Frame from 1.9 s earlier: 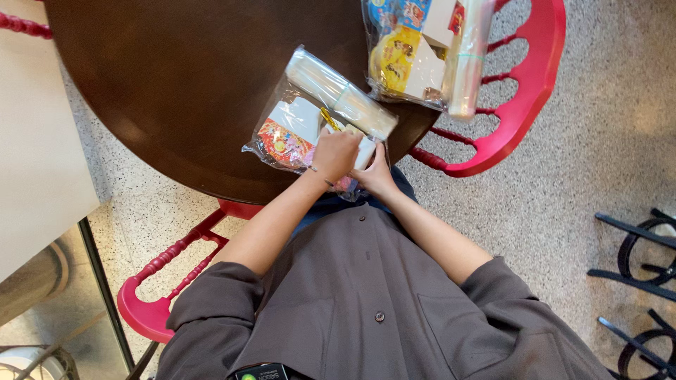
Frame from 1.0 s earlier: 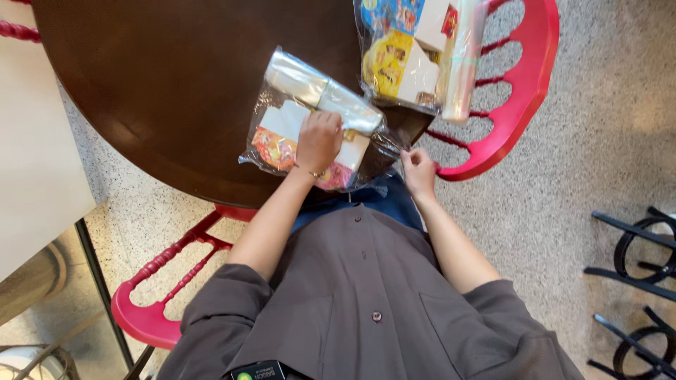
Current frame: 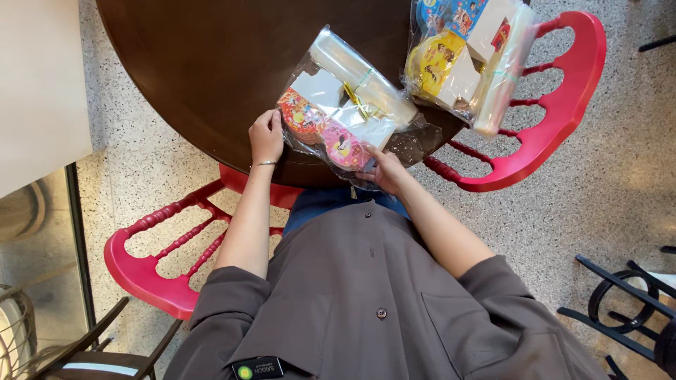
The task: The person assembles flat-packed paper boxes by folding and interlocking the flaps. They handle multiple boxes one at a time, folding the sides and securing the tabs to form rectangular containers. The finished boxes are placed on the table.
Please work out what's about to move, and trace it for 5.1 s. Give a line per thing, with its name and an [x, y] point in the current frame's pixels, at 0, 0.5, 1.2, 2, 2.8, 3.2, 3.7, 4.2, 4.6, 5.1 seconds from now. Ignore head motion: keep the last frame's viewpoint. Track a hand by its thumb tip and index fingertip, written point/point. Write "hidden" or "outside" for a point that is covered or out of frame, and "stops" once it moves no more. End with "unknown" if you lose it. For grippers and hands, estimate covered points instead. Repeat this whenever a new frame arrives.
clear plastic bag with cellophane roll: [349, 109] [332, 99] [262, 55] [240, 61] stops
stack of flat printed paper boxes: [333, 123] [381, 164] [399, 143] [331, 114] [350, 101] [364, 98] [366, 120] [332, 159] [326, 167] [330, 171]
bundle of gold twist ties: [356, 102] [393, 138] [407, 111] [281, 123] [285, 104] [268, 80] [282, 62] [288, 66] [269, 48] [269, 48]
small stack of yellow stickers: [392, 135] [419, 144] [449, 131] [371, 99] [393, 80] [410, 88] [411, 101] [364, 123] [348, 128] [335, 142]
left hand: [275, 111]/[277, 111] [261, 88]/[270, 95] [242, 77]/[216, 59] [311, 131]/[307, 129] [277, 110]/[273, 112] [289, 94]/[288, 98] [287, 72]/[287, 75] [297, 56]/[298, 59] [344, 147]/[339, 136] [334, 153]/[331, 136]
right hand: [366, 147]/[365, 148] [413, 179]/[417, 165] [437, 174]/[448, 150] [360, 143]/[371, 124] [384, 126]/[393, 106] [397, 125]/[399, 111] [401, 140]/[403, 125] [374, 162]/[372, 135] [365, 166]/[361, 137] [363, 172]/[356, 143]

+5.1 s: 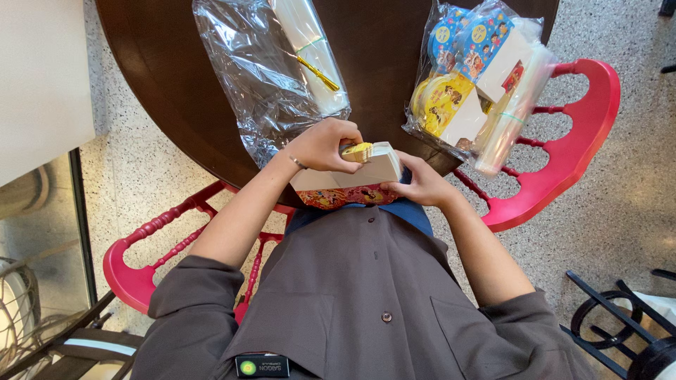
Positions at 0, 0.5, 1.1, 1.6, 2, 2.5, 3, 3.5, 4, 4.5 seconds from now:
clear plastic bag with cellophane roll: [275, 69] [275, 69] [275, 69] [258, 67] [263, 53] [254, 49] [254, 61] [284, 62] [354, 2] [404, 3]
stack of flat printed paper boxes: [349, 179] [350, 177] [352, 168] [343, 159] [343, 159] [343, 159] [343, 159] [347, 163] [365, 176] [358, 158]
bundle of gold twist ties: [317, 73] [317, 73] [317, 73] [317, 73] [317, 73] [347, 40] [257, 91] outside stops
small stack of yellow stickers: [357, 152] [338, 120] [286, 150] [290, 129] [280, 83] [365, 3] stops
left hand: [358, 166]/[355, 149] [345, 129]/[344, 131] [307, 153]/[302, 155] [314, 131]/[303, 116] [306, 91]/[295, 81] [299, 110]/[270, 82] [267, 132]/[243, 125] [302, 119]/[292, 110] [379, 52]/[346, 13] [371, 101]/[361, 72]
right hand: [384, 187]/[379, 156] [388, 187]/[380, 152] [387, 167]/[401, 132] [314, 106]/[319, 96] [340, 96]/[339, 92] [376, 45]/[372, 26] [290, 104]/[294, 88] [351, 180]/[353, 127] [369, 205]/[350, 165] [363, 187]/[347, 142]

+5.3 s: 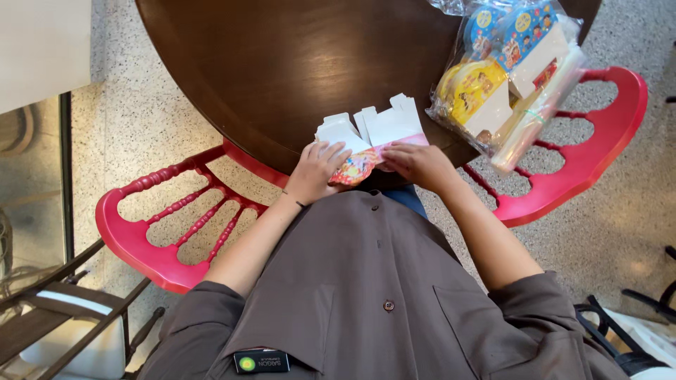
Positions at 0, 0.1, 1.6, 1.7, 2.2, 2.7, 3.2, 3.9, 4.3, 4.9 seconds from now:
stack of flat printed paper boxes: [372, 137] [374, 138] [360, 187] stops
cartoon-printed folding paper box: [370, 145] [376, 145] [348, 111] [352, 112] [355, 100] [370, 102] [365, 184] [362, 169] [391, 177] [381, 188]
left hand: [346, 186]/[348, 150] [346, 171]/[345, 140] [371, 181]/[349, 97] [373, 181]/[350, 99] [369, 167]/[359, 113] [372, 163]/[359, 105] [365, 161]/[378, 135] [323, 211]/[311, 160] [318, 173]/[316, 108] [381, 177]/[399, 110]
right hand: [391, 164]/[384, 152] [397, 153]/[394, 144] [348, 155]/[349, 113] [349, 154]/[353, 114] [363, 153]/[375, 107] [388, 120]/[376, 94] [396, 180]/[401, 170] [425, 169]/[425, 163] [403, 197]/[411, 193] [398, 209]/[399, 209]

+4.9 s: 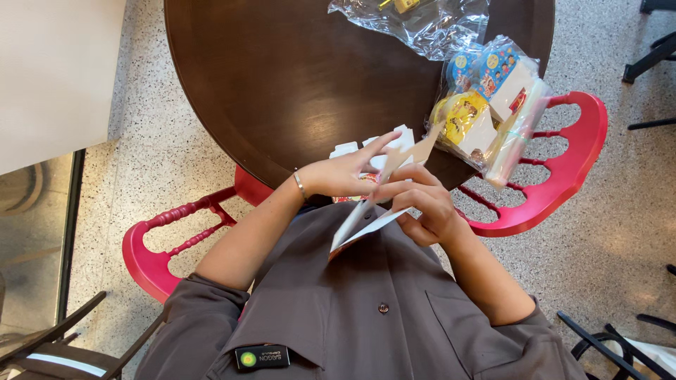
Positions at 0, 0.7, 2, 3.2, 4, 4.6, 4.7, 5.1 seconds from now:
cartoon-printed folding paper box: [382, 195] [361, 199] [361, 193] [362, 187] [372, 175] [362, 193] [355, 194] [344, 188]
left hand: [381, 188]/[395, 132] [319, 211]/[340, 186] [365, 177]/[375, 145] [363, 167]/[368, 158] [355, 163]/[341, 123] [362, 175]/[358, 129] [356, 179]/[354, 136] [339, 164]/[334, 129]
right hand: [398, 210]/[399, 209] [413, 217]/[412, 208] [393, 220]/[385, 212] [383, 217]/[383, 204] [428, 156]/[422, 157] [388, 186]/[388, 138] [386, 183]/[391, 135] [382, 190]/[377, 141]

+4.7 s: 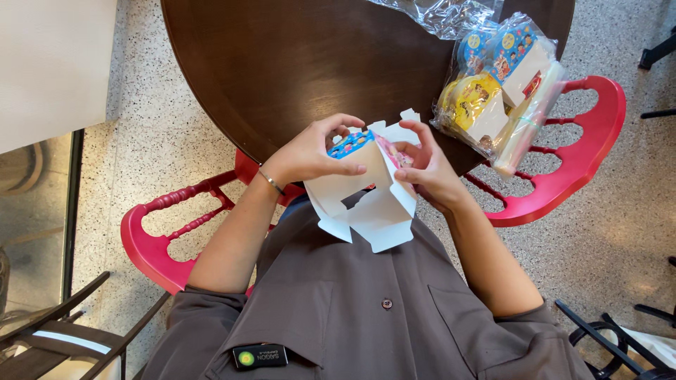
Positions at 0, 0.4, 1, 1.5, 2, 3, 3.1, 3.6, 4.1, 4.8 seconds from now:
cartoon-printed folding paper box: [362, 185] [351, 178] [344, 191] [349, 179] [359, 180] [358, 177] [360, 178] [362, 157] [356, 152] [354, 145]
left hand: [364, 170]/[362, 125] [347, 154]/[342, 116] [340, 180]/[339, 159] [344, 171]/[354, 150] [350, 193]/[336, 126] [328, 193]/[315, 151] [316, 186]/[316, 148] [358, 168]/[308, 117] [343, 151]/[304, 113] [355, 156]/[300, 106]
right hand: [395, 174]/[400, 124] [391, 182]/[386, 130] [371, 199]/[364, 148] [367, 186]/[367, 141] [365, 178]/[361, 138] [372, 174]/[377, 139] [373, 172]/[379, 138] [376, 152]/[387, 115] [369, 143]/[380, 110] [369, 134]/[374, 111]

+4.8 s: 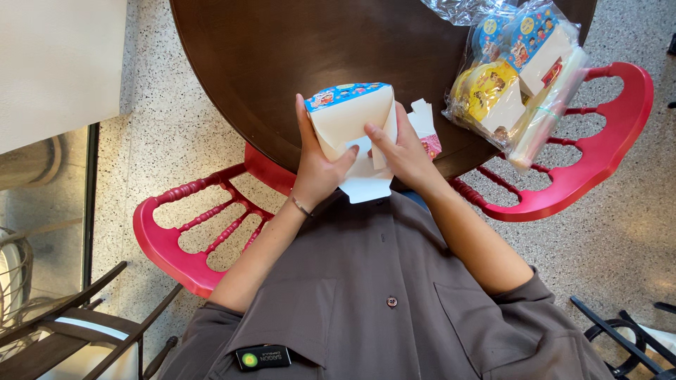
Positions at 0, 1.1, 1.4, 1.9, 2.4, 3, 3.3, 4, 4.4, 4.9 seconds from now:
cartoon-printed folding paper box: [354, 137] [357, 151] [359, 149] [358, 151] [359, 178] [364, 184] stops
left hand: [355, 149]/[297, 98] [336, 138]/[315, 99] [345, 139]/[317, 102] [317, 145]/[310, 97] [352, 167]/[313, 120] [349, 185]/[322, 130] [344, 178]/[325, 128] [351, 174]/[324, 131] [354, 175]/[325, 134] [336, 168]/[326, 135]
right hand: [369, 125]/[375, 102] [381, 145]/[398, 93] [382, 136]/[400, 90] [366, 153]/[388, 90] [362, 182]/[360, 151] [362, 185]/[360, 159] [363, 184]/[361, 159] [364, 185]/[362, 161] [367, 180]/[367, 154] [369, 172]/[381, 134]

